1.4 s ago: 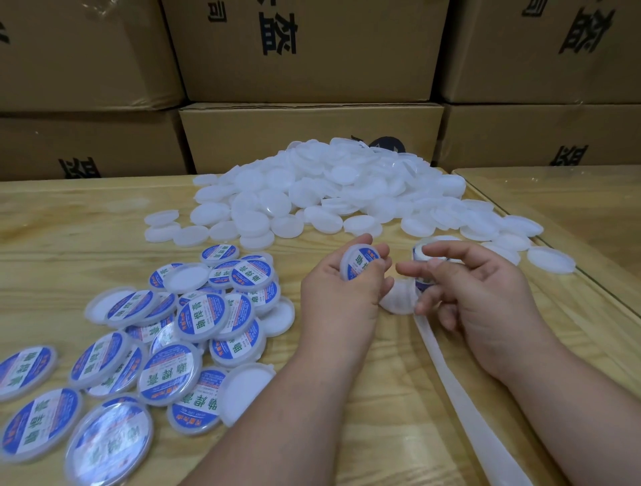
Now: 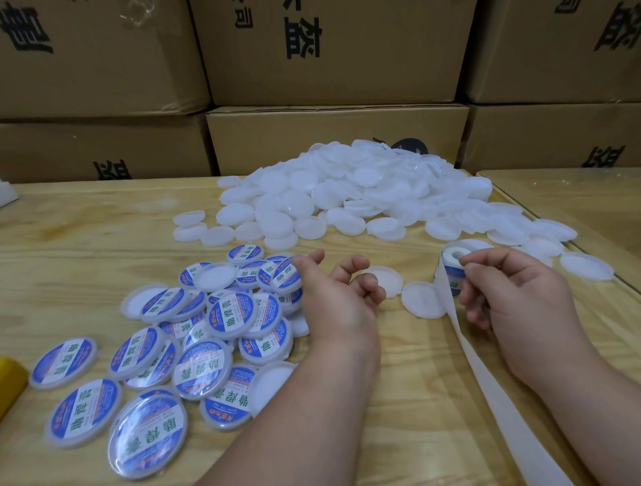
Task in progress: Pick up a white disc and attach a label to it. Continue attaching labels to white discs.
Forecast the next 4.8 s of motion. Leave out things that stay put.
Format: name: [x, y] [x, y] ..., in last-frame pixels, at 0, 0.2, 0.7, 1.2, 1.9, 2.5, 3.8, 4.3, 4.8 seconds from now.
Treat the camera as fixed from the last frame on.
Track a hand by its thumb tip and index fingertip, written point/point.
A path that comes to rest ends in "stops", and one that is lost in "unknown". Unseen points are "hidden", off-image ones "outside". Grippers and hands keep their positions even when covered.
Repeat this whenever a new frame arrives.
white plastic disc: [286, 275] [283, 274] [272, 281] stops
white plastic disc: [383, 282] [383, 282] [395, 288] [408, 295] [404, 266] [410, 287] [412, 285] [399, 281] [382, 273]
round blue label: hidden hidden hidden hidden hidden [435, 262] hidden [418, 275] [422, 263]
left hand: [300, 252]/[327, 248] [309, 247]/[326, 242] [415, 293]/[432, 245] [412, 303]/[406, 256] [417, 267]/[414, 288] [436, 271]/[430, 260] [445, 270]/[439, 262] [409, 276]/[422, 260] [402, 271]/[414, 256]
right hand: [468, 266]/[461, 269] [464, 256]/[463, 280] [440, 266]/[446, 281] [446, 261]/[452, 288] [452, 285]/[453, 298] [465, 295]/[464, 303] [437, 285]/[428, 287] [460, 292]/[445, 277] [458, 279]/[453, 244]

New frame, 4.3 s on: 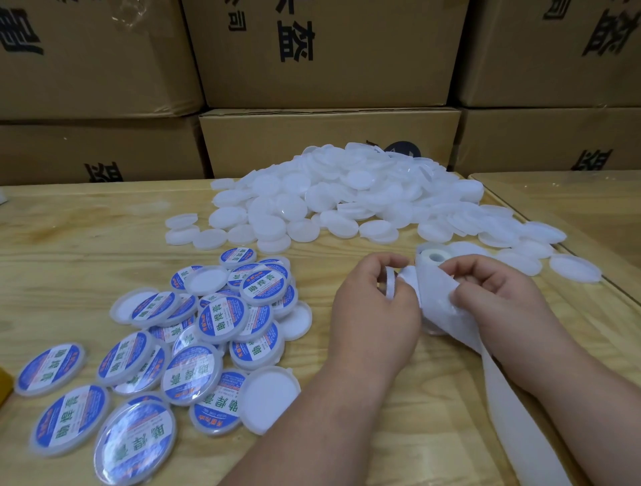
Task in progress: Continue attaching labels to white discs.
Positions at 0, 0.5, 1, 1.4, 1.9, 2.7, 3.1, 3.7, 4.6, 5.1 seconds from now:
white plastic disc: [390, 284] [372, 276] [374, 277] [401, 289] [390, 278] [401, 281] [402, 281] [396, 273] [327, 253] [272, 275]
round blue label: [409, 278] [412, 266] [413, 272] [440, 256] [425, 266] [405, 282] [411, 281] [396, 273] [327, 252] [273, 274]
left hand: [400, 279]/[413, 263] [392, 274]/[405, 259] [398, 265]/[412, 265] [395, 275]/[405, 250] [371, 250]/[403, 247] [394, 277]/[416, 252] [399, 251]/[420, 250] [403, 266]/[408, 240] [336, 247]/[360, 257] [277, 260]/[308, 255]
right hand: [450, 295]/[436, 280] [448, 282]/[442, 247] [432, 281]/[441, 245] [452, 267]/[464, 242] [438, 274]/[443, 250] [429, 286]/[428, 255] [429, 286]/[426, 256] [432, 275]/[432, 257] [451, 267]/[444, 266] [457, 270]/[453, 277]

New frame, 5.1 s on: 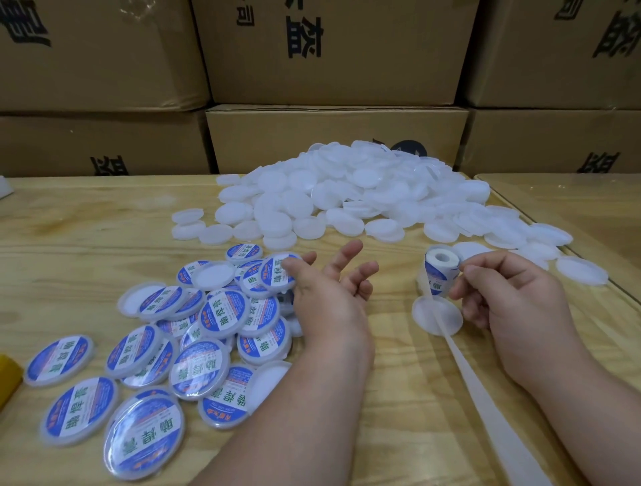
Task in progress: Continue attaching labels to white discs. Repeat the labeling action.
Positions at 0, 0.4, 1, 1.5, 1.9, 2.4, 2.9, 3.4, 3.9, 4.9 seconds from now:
white plastic disc: [280, 272] [325, 313] stops
white plastic disc: [437, 315] [437, 315] [429, 306] [429, 308] [408, 270] [399, 279] [390, 276] [408, 286] [437, 301] [410, 282]
label roll with trailing backing strip: [441, 270] [441, 268] [446, 265] [453, 262] [454, 260] [439, 261] [442, 262] [443, 259] [494, 252] [496, 252]
left hand: [285, 256]/[316, 253] [376, 270]/[391, 245] [442, 300]/[429, 272] [442, 314]/[432, 267] [408, 274]/[422, 254] [437, 281]/[420, 275] [437, 263]/[412, 267] [431, 289]/[434, 275] [455, 307]/[469, 297] [454, 277]/[437, 261]
right hand: [466, 270]/[462, 277] [441, 265]/[440, 286] [451, 293]/[447, 302] [467, 285]/[468, 299] [470, 293]/[479, 306] [435, 312]/[431, 324] [454, 311]/[457, 326] [446, 288]/[451, 306] [461, 280]/[444, 261] [444, 293]/[434, 303]

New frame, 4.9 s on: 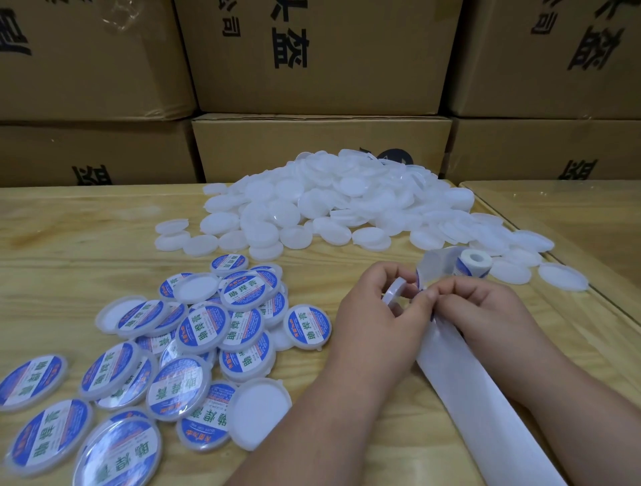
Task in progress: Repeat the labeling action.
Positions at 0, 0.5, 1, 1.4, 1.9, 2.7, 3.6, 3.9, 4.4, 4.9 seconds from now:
white plastic disc: [395, 293] [392, 293] [391, 293] [392, 293] [394, 295] [338, 279] [350, 279] [365, 292] [380, 283] [394, 286]
round blue label: hidden [428, 304] [427, 298] [426, 293] [411, 285] [387, 273] [400, 278] [419, 269] [401, 286] [403, 289]
left hand: [437, 287]/[420, 271] [421, 288]/[417, 280] [426, 282]/[416, 273] [424, 281]/[418, 274] [434, 288]/[424, 274] [364, 281]/[360, 258] [378, 289]/[382, 271] [353, 271]/[370, 262] [370, 268]/[395, 253] [398, 278]/[417, 260]
right hand: [429, 303]/[418, 313] [420, 313]/[411, 307] [419, 304]/[415, 311] [421, 300]/[422, 319] [425, 300]/[428, 309] [423, 314]/[419, 288] [421, 299]/[404, 279] [433, 277]/[447, 258] [417, 292]/[432, 265] [427, 288]/[430, 270]

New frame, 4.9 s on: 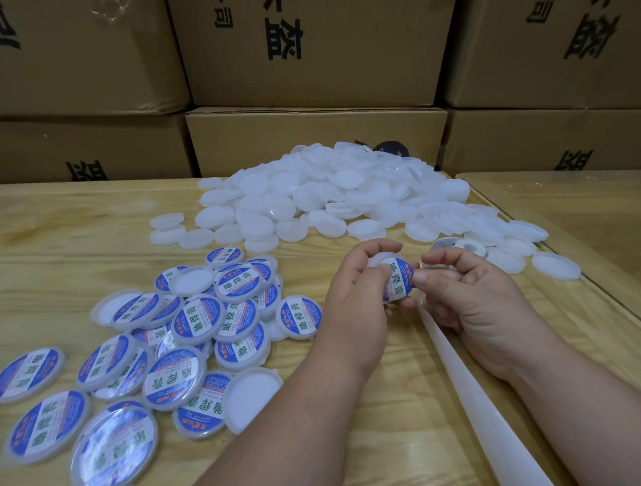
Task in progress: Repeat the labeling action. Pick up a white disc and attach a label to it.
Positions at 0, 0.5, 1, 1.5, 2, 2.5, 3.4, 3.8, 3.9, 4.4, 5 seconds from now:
white plastic disc: [388, 276] [388, 274] [384, 273] [351, 264] [306, 252] [267, 274] [303, 272] stops
label roll with trailing backing strip: [469, 250] [469, 250] [469, 250] [462, 261] [477, 264] [473, 264] [482, 257] stops
round blue label: [396, 279] [393, 275] [389, 271] [351, 263] [305, 252] [266, 273] hidden hidden hidden hidden hidden
left hand: [391, 268]/[409, 250] [394, 257]/[406, 245] [398, 267]/[399, 240] [340, 233]/[363, 239] [324, 249]/[350, 243] [286, 246]/[311, 244] [408, 245]/[363, 202] [404, 205]/[367, 189] [406, 209]/[372, 199] [428, 266]/[417, 233] [432, 316]/[423, 286]
right hand: [419, 277]/[423, 260] [420, 273]/[424, 260] [431, 264]/[422, 258] [489, 260]/[480, 255] [476, 275]/[490, 239] [470, 268]/[487, 247] [445, 268]/[448, 305] [448, 257]/[456, 294] [452, 256]/[456, 295] [435, 267]/[454, 306] [449, 288]/[451, 305]

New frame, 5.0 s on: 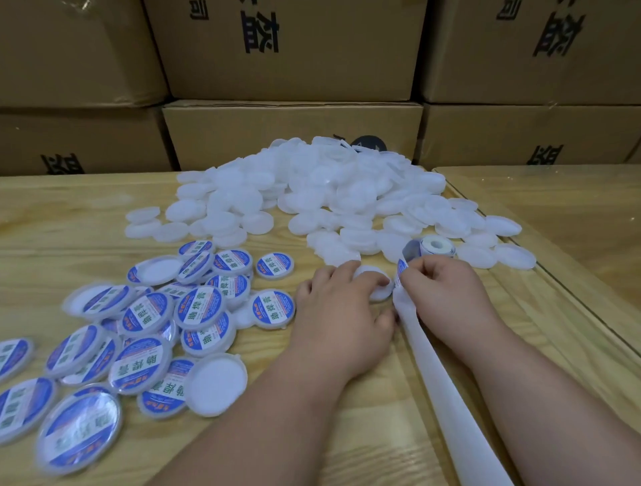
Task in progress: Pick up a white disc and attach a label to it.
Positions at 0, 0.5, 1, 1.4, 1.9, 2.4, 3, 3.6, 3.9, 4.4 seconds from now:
white plastic disc: [373, 283] [363, 268] [354, 252] [360, 265] [322, 253] [326, 254] [322, 255] [338, 256] [339, 251] [345, 252]
label roll with trailing backing strip: [436, 248] [432, 247] [432, 247] [432, 246] [435, 242] [414, 269] stops
round blue label: [402, 267] [395, 258] [385, 263] [389, 259] [356, 247] [371, 258] [364, 252] [379, 245] [375, 246] [352, 253]
left hand: [391, 304]/[385, 276] [370, 265]/[377, 236] [361, 253]/[376, 221] [392, 264]/[386, 251] [340, 246]/[339, 231] [353, 248]/[336, 232] [349, 245]/[333, 240] [324, 246]/[348, 228] [324, 234]/[351, 220] [339, 251]/[358, 224]
right hand: [408, 278]/[409, 294] [393, 264]/[397, 284] [394, 272]/[386, 280] [387, 268]/[380, 271] [397, 271]/[383, 261] [396, 269]/[372, 241] [386, 272]/[366, 250] [394, 251]/[401, 232] [392, 251]/[394, 234] [395, 246]/[404, 252]

